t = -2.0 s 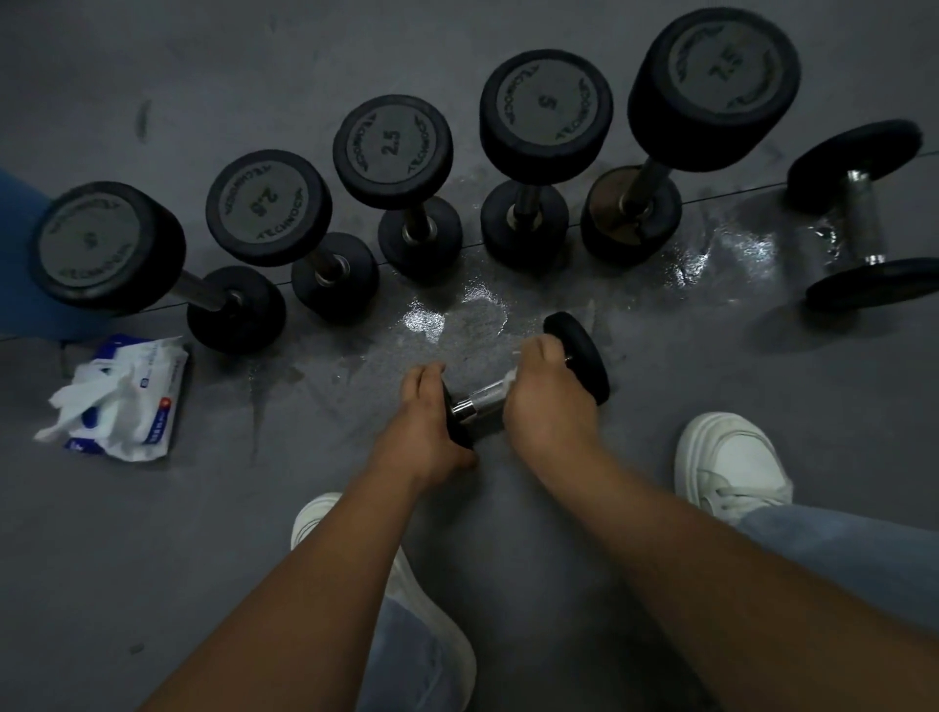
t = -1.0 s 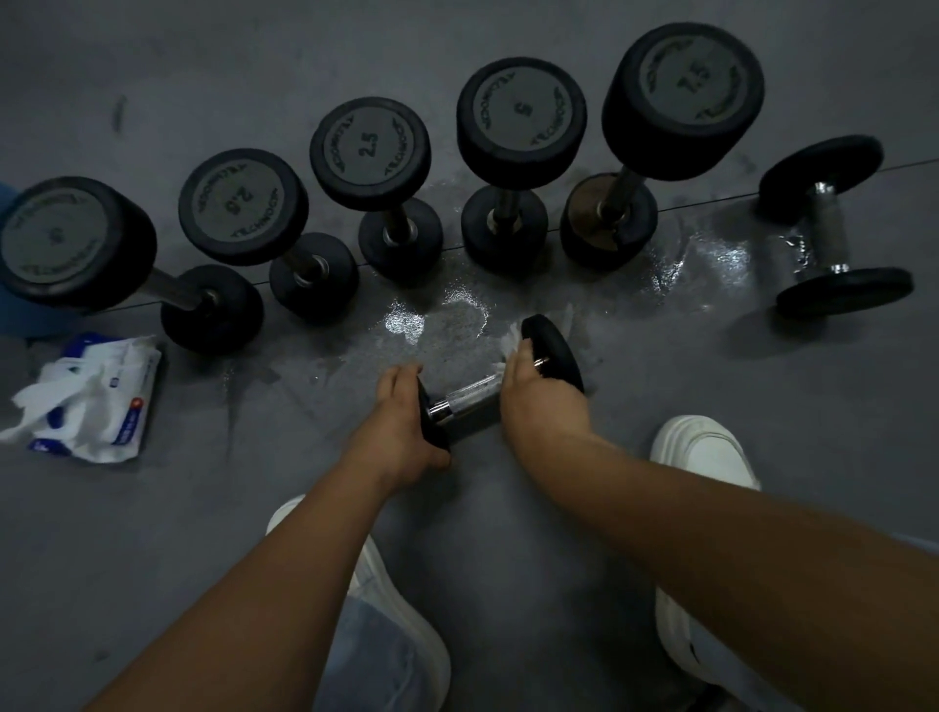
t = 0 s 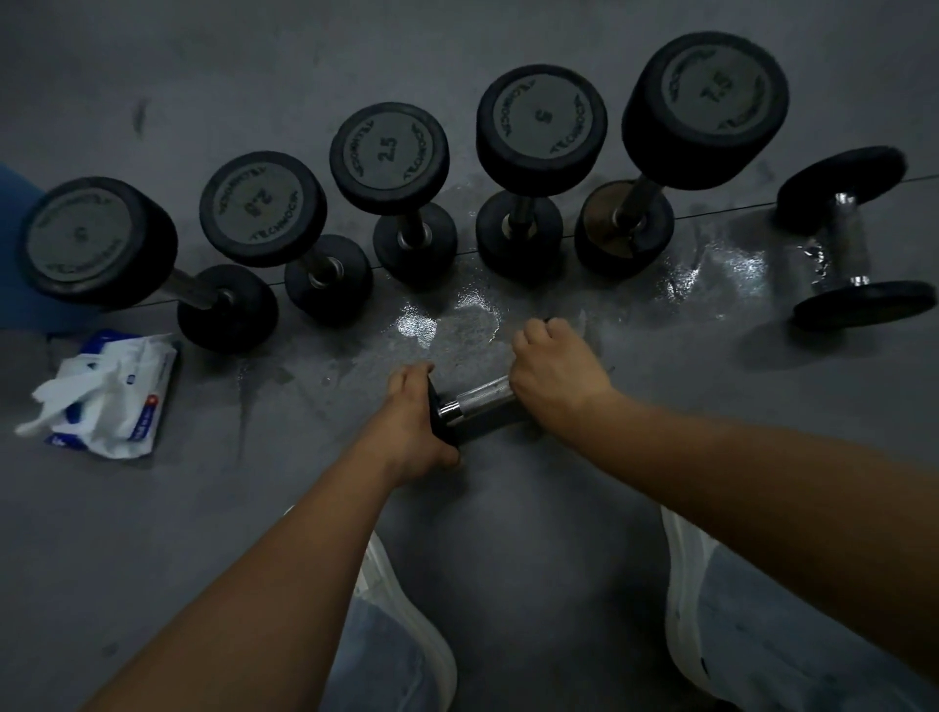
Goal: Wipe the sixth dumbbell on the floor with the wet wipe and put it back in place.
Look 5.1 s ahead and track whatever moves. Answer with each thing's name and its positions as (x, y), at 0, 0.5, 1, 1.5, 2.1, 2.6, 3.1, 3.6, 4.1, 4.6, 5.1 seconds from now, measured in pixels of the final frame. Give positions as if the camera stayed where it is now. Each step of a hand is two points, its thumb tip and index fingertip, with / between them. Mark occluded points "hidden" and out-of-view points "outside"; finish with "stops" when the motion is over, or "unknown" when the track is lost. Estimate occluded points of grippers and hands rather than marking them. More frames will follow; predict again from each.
crumpled white wet wipe: hidden hidden hidden hidden (545, 381) (542, 399) (546, 387) (532, 344) (500, 370) (478, 376) (495, 364)
right hand: (527, 376)/(528, 367) (521, 361)/(517, 358) (516, 363)/(509, 358) (520, 366)/(517, 363) (544, 381)/(547, 376) (544, 402)/(544, 401) (544, 398)/(534, 396) (551, 391)/(533, 366) (508, 375)/(497, 358) (483, 382)/(471, 371) (503, 381)/(489, 371)

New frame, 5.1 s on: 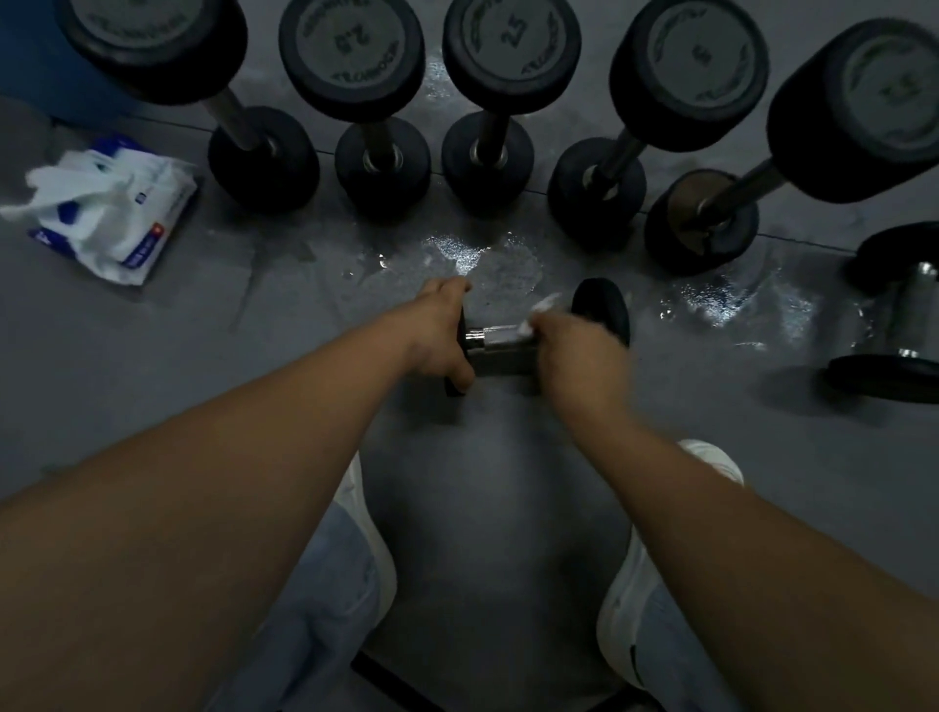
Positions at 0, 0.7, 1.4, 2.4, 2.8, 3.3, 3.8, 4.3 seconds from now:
small black dumbbell with chrome handle: (530, 335) (530, 334) (533, 336) (533, 337) (532, 339) (534, 330) (551, 346) (553, 336)
crumpled white wet wipe: (537, 314) (532, 307) (537, 304) (495, 325) (495, 321) (497, 319) (515, 341) (503, 339)
left hand: (470, 389)/(465, 279) (469, 383)/(467, 277) (470, 389)/(467, 278) (467, 392)/(465, 279) (461, 359)/(482, 260) (456, 341)/(482, 254) (484, 354)/(484, 277) (485, 367)/(485, 260)
right hand: (540, 334)/(526, 319) (541, 327)/(531, 316) (569, 322)/(551, 310) (503, 324)/(505, 328) (506, 319)/(500, 327) (504, 328)/(504, 317) (522, 333)/(519, 333) (521, 336)/(512, 333)

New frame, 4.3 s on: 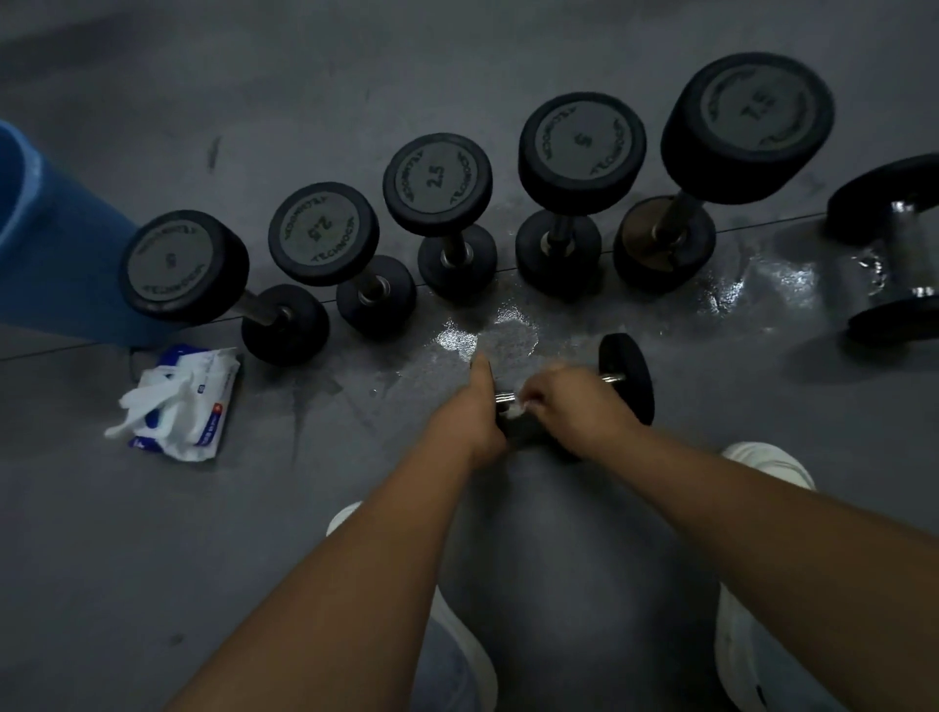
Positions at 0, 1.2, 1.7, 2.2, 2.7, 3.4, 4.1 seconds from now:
crumpled white wet wipe: (515, 408) (516, 427) (551, 406) (539, 408) (527, 409) (543, 366) (548, 377)
right hand: (529, 401)/(522, 400) (529, 409)/(520, 410) (566, 391)/(562, 392) (577, 395)/(567, 389) (533, 410)/(527, 408) (571, 366)/(562, 363) (570, 370)/(559, 368)

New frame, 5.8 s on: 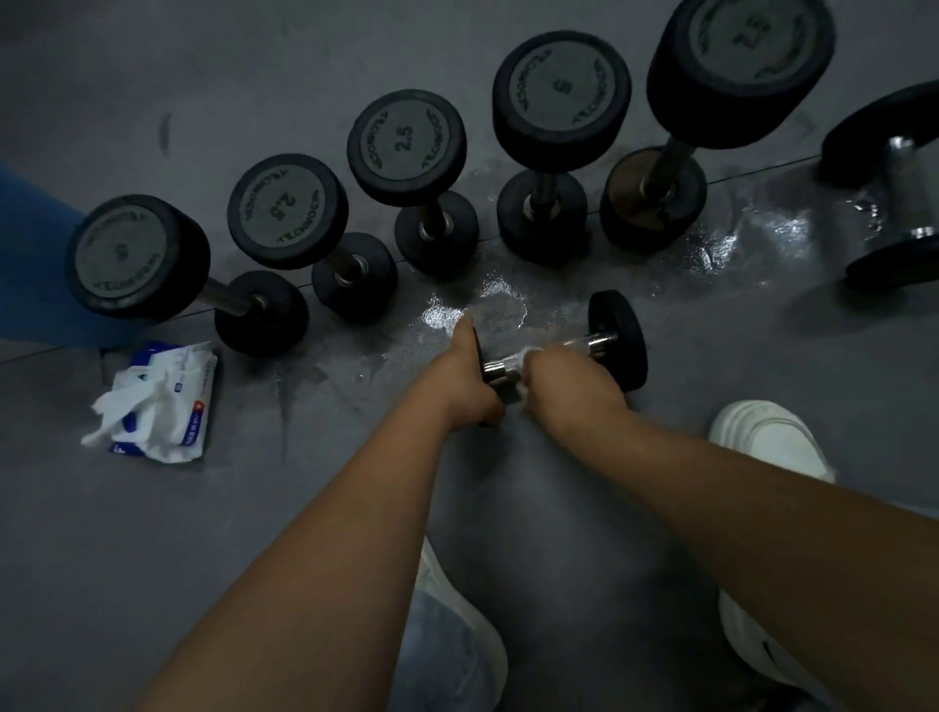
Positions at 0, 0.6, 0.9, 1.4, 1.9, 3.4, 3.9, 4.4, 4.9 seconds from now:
small black dumbbell with chrome handle: (549, 357) (544, 354) (550, 383) (548, 378) (548, 375) (557, 395) (556, 388) (549, 381) (553, 395)
crumpled white wet wipe: (521, 373) (534, 326) (523, 334) (519, 368) (509, 397) (521, 406) (519, 372) (487, 384) (499, 396)
left hand: (496, 416)/(465, 309) (498, 384)/(463, 342) (489, 375)/(464, 354) (495, 395)/(463, 338) (493, 426)/(461, 326) (510, 443)/(478, 342) (503, 419)/(476, 339) (506, 421)/(468, 349) (505, 435)/(467, 356)
right hand: (527, 376)/(526, 369) (552, 349)/(542, 337) (517, 384)/(532, 357) (510, 391)/(503, 388) (514, 396)/(507, 373) (535, 421)/(520, 389) (539, 409)/(516, 367) (498, 414)/(483, 397) (517, 436)/(489, 391)

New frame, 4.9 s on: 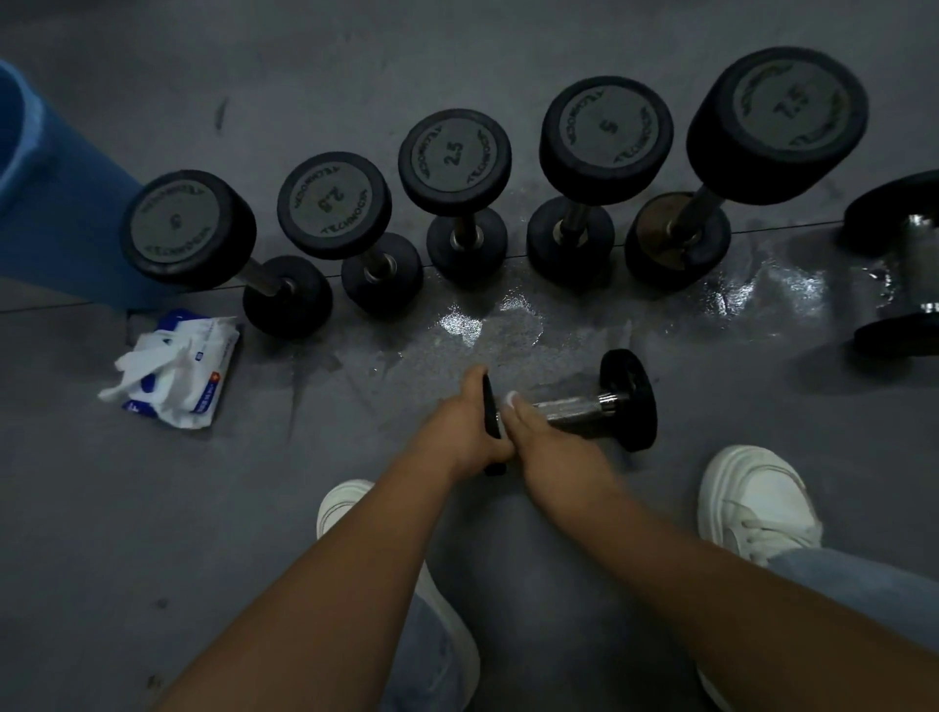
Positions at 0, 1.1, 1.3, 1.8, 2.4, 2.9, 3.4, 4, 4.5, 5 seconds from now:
small black dumbbell with chrome handle: (560, 413) (557, 404) (557, 405) (556, 399) (557, 387) (554, 381) (561, 400) (557, 382) (555, 376) (553, 389)
crumpled white wet wipe: (508, 407) (546, 399) (544, 386) (533, 388) (523, 391) (532, 382) (534, 378) (528, 362) (523, 378) (519, 373)
left hand: (509, 445)/(481, 365) (508, 438)/(482, 358) (509, 438)/(484, 359) (505, 420)/(481, 351) (510, 396)/(480, 344) (504, 408)/(467, 341) (521, 425)/(480, 353) (508, 393)/(470, 335) (497, 426)/(474, 327) (498, 387)/(477, 330)
right hand: (521, 448)/(498, 401) (553, 406)/(559, 399) (564, 416)/(547, 406) (546, 410)/(531, 387) (548, 403)/(537, 398) (547, 392)/(527, 373) (535, 430)/(526, 386) (545, 395)/(523, 369) (525, 403)/(523, 368) (516, 397)/(517, 381)

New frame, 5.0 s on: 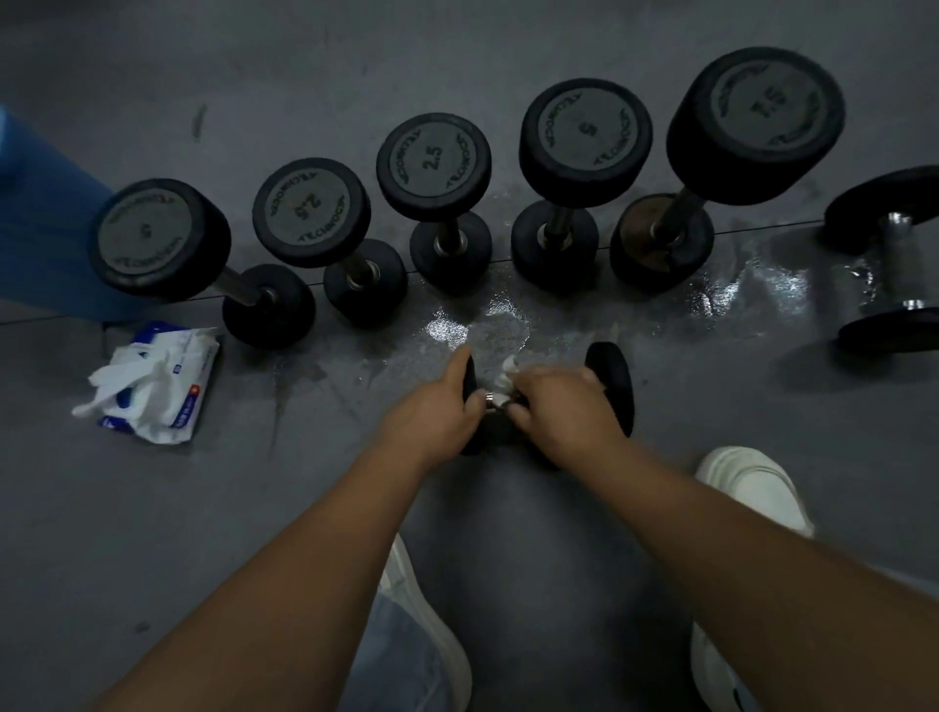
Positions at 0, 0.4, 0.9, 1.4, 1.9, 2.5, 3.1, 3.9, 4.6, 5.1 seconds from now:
crumpled white wet wipe: (505, 379) (480, 398) (503, 384) (526, 371) hidden hidden hidden hidden hidden hidden
left hand: (484, 394)/(462, 336) (489, 434)/(463, 339) (481, 441)/(464, 338) (482, 433)/(464, 333) (484, 426)/(466, 334) (484, 420)/(459, 332) (497, 415)/(448, 349) (497, 418)/(458, 352) (490, 401)/(458, 347) (498, 414)/(464, 350)
right hand: (503, 404)/(504, 387) (497, 426)/(493, 418) (548, 393)/(550, 390) (524, 401)/(515, 383) (524, 400)/(512, 375) (539, 390)/(529, 388) (559, 365)/(552, 360) (543, 380)/(529, 372) (519, 402)/(504, 389) (509, 397)/(497, 385)

